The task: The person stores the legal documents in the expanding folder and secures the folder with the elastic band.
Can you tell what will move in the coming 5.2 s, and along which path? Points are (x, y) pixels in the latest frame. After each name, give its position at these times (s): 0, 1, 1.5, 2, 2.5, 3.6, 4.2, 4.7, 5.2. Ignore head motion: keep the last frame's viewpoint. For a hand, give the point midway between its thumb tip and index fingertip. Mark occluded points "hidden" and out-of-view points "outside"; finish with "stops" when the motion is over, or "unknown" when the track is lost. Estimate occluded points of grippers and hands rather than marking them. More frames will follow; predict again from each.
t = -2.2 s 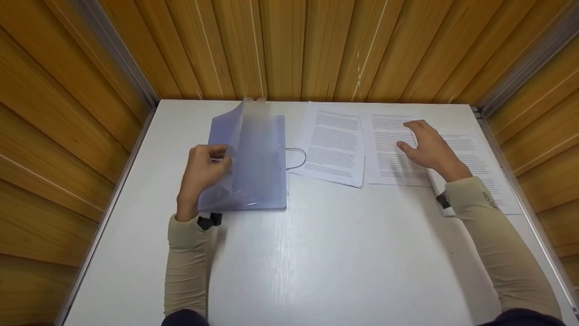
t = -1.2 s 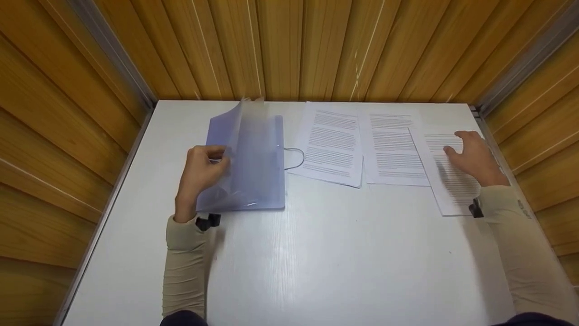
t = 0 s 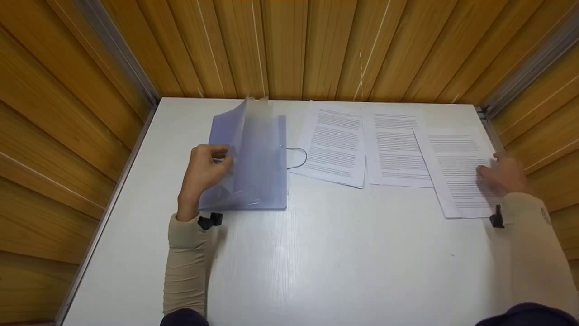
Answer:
stack of printed white documents: (465, 172) (463, 172) (461, 172) (461, 174) (460, 176) (452, 151) (441, 142) (425, 140) (408, 137)

